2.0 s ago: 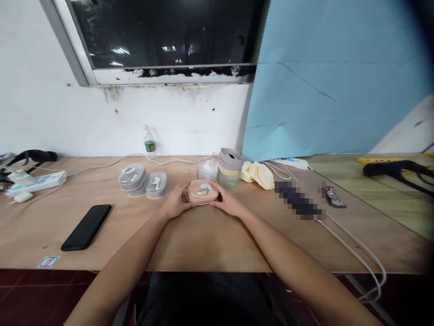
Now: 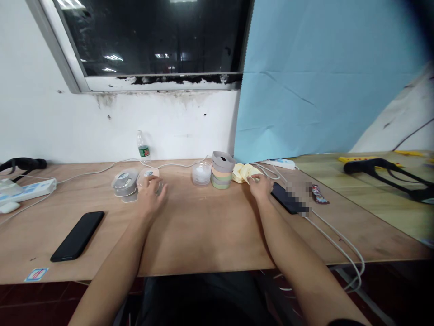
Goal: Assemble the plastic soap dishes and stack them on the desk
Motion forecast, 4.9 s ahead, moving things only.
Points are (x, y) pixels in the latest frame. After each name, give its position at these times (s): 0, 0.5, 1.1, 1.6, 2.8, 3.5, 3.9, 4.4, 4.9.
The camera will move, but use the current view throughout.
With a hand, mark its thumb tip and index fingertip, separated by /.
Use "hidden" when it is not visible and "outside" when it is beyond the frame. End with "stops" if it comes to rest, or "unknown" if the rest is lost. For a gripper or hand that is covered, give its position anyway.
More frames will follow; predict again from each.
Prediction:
cream soap dish tray: (252, 172) (244, 168) (192, 198) (187, 196) (177, 186) (175, 182) (176, 182) (190, 197) (196, 219)
gray soap dish body: (222, 158) (222, 158) (222, 158) (223, 160) (198, 194) (194, 208) (198, 214) (198, 219) (221, 195)
gray soap dish body: (222, 166) (222, 166) (222, 166) (221, 168) (196, 202) (193, 192) stops
left hand: (166, 186)/(162, 180) (184, 199)/(184, 194) (178, 200)/(182, 196) (177, 199)/(179, 195) (171, 190)/(170, 193) (169, 186)/(168, 189) (166, 184)/(164, 178) (178, 191)/(182, 191) (187, 208)/(188, 209)
right hand: (249, 177)/(252, 178) (264, 174)/(260, 172) (225, 179)/(224, 172) (230, 173)/(227, 171) (212, 206)/(211, 202) (208, 206)/(205, 202) (204, 202)/(213, 209) (206, 208)/(219, 220) (233, 191)/(241, 203)

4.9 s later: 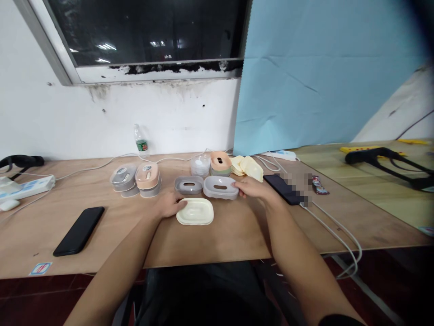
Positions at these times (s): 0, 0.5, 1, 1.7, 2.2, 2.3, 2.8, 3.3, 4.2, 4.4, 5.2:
cream soap dish tray: (195, 212) (200, 224) hidden hidden hidden hidden hidden hidden hidden hidden hidden
gray soap dish body: (221, 187) (196, 211) (197, 209) (195, 207) (195, 207) (195, 207) (195, 207) (196, 208) (196, 209) (196, 209) (195, 201)
gray soap dish body: (189, 186) (189, 186) (189, 186) (183, 185) (182, 181) (178, 176) stops
clear plastic lid: (200, 164) (200, 164) (200, 164) (197, 165) (193, 167) (192, 174) (194, 196) (196, 202) (195, 203) (195, 203) (195, 195)
left hand: (187, 201)/(187, 202) (192, 204)/(191, 202) (188, 199)/(188, 203) (176, 190)/(177, 186) (184, 189)/(176, 177) (180, 186)/(173, 175) (178, 187)/(184, 182) (184, 190)/(182, 201) (185, 192)/(185, 199) (186, 193)/(185, 200) (192, 214)/(193, 190)
right hand: (233, 183)/(240, 195) (207, 202)/(218, 212) (206, 190)/(216, 195) (201, 171)/(200, 166) (201, 173)/(206, 172) (205, 178)/(208, 176) (207, 184)/(209, 193) (204, 194)/(215, 203) (204, 202)/(220, 200) (204, 204)/(220, 200) (209, 183)/(213, 192)

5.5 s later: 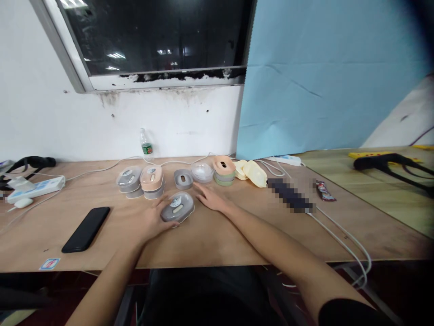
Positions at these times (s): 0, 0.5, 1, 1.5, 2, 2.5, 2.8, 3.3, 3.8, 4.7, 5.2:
gray soap dish body: (178, 209) (174, 210) (180, 193) (176, 187) stops
gray soap dish body: (183, 178) (197, 192) (208, 196) (208, 192) (207, 183) (187, 179) (203, 193) (218, 208) (219, 205) (212, 204) (215, 201)
clear plastic lid: (177, 205) (172, 205) (177, 188) (172, 185) stops
cream soap dish tray: (256, 174) (256, 174) (256, 174) (253, 168) (257, 159) (213, 204) (218, 212) (222, 220) hidden hidden hidden
clear plastic lid: (202, 172) (202, 172) (202, 172) (202, 172) (202, 172) (202, 172) (202, 172) (202, 172) (202, 172) (200, 171) (216, 187)
left hand: (176, 223)/(172, 200) (172, 219)/(167, 201) (179, 195)/(175, 189) (208, 209)/(210, 197) (201, 196)/(203, 191) (174, 179)/(176, 176) (199, 188)/(198, 185) (215, 201)/(209, 189) (218, 219)/(216, 195) (209, 216)/(206, 185) (214, 214)/(196, 180)
right hand: (198, 196)/(193, 184) (205, 200)/(209, 199) (213, 203)/(220, 203) (249, 178)/(252, 173) (256, 169)/(258, 168) (222, 191)/(224, 194) (224, 189)/(222, 191) (220, 193)/(220, 195) (223, 190)/(223, 196) (205, 177)/(203, 171) (230, 179)/(226, 178)

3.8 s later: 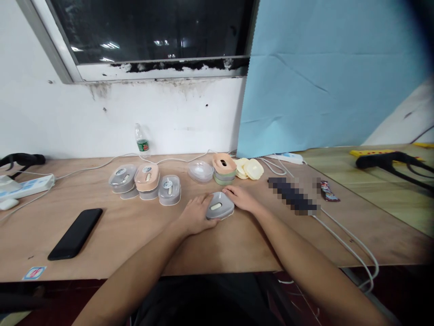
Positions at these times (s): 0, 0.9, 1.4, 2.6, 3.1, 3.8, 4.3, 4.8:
gray soap dish body: (219, 206) (213, 206) (215, 203) (210, 201) (211, 200) (175, 181) (176, 181) (171, 181)
clear plastic lid: (201, 169) (199, 170) (216, 187) (210, 195) (211, 195) (174, 176) (176, 176) (170, 175)
left hand: (218, 221)/(216, 195) (208, 218)/(205, 185) (214, 216)/(195, 179) (210, 213)/(201, 188) (208, 215)/(201, 186) (180, 190)/(163, 172) (179, 187)/(176, 176) (182, 185)/(175, 174)
right hand: (223, 190)/(223, 196) (204, 176)/(202, 169) (232, 178)/(226, 177) (219, 186)/(220, 193) (219, 186)/(223, 195) (220, 185)/(223, 195) (236, 174)/(235, 182) (249, 177)/(250, 176)

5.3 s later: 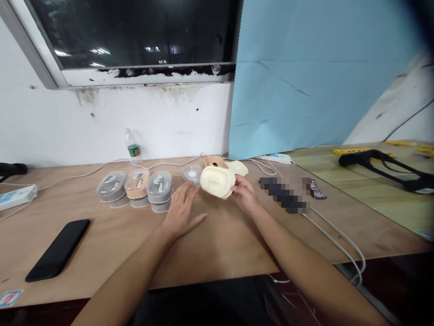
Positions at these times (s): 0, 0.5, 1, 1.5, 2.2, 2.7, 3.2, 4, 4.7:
cream soap dish tray: (217, 181) (202, 213) (202, 213) (200, 212) (200, 224) hidden hidden hidden hidden
peach soap dish body: (216, 162) (216, 162) (216, 166) (213, 171) (198, 212) (198, 209) (198, 212) (199, 210) (203, 207)
clear plastic lid: (193, 174) (193, 174) (193, 174) (193, 174) (193, 174) (191, 175) (193, 180) (198, 202) (202, 200)
left hand: (206, 214)/(200, 187) (209, 227)/(204, 200) (208, 221)/(202, 198) (198, 204)/(186, 182) (185, 206)/(181, 211) (184, 206)/(183, 208) (187, 196)/(176, 180) (191, 202)/(181, 215) (191, 203)/(189, 192)
right hand: (230, 188)/(228, 186) (219, 190)/(219, 189) (223, 178)/(221, 178) (221, 188)/(227, 182) (207, 201)/(219, 211) (198, 183)/(198, 175) (205, 186)/(209, 182) (206, 194)/(218, 203) (211, 189)/(219, 197)

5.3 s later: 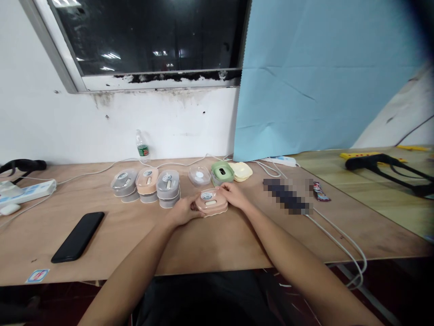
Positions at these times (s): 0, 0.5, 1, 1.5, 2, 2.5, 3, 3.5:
peach soap dish body: (212, 204) (211, 204) (210, 204) (210, 204) (209, 199) (113, 164) (119, 175) (122, 176)
clear plastic lid: (210, 197) (210, 198) (209, 197) (209, 198) (209, 194) (109, 159) (118, 169) (120, 170)
left hand: (205, 216)/(203, 193) (205, 216)/(203, 193) (205, 215)/(200, 192) (204, 219)/(200, 191) (201, 212)/(203, 187) (123, 172)/(93, 166) (128, 176)/(96, 174) (217, 220)/(220, 210)
right hand: (217, 187)/(221, 193) (218, 189)/(223, 197) (215, 193)/(217, 193) (215, 195)/(217, 198) (219, 190)/(215, 189) (239, 172)/(236, 177) (245, 174)/(246, 172) (243, 174)/(244, 175)

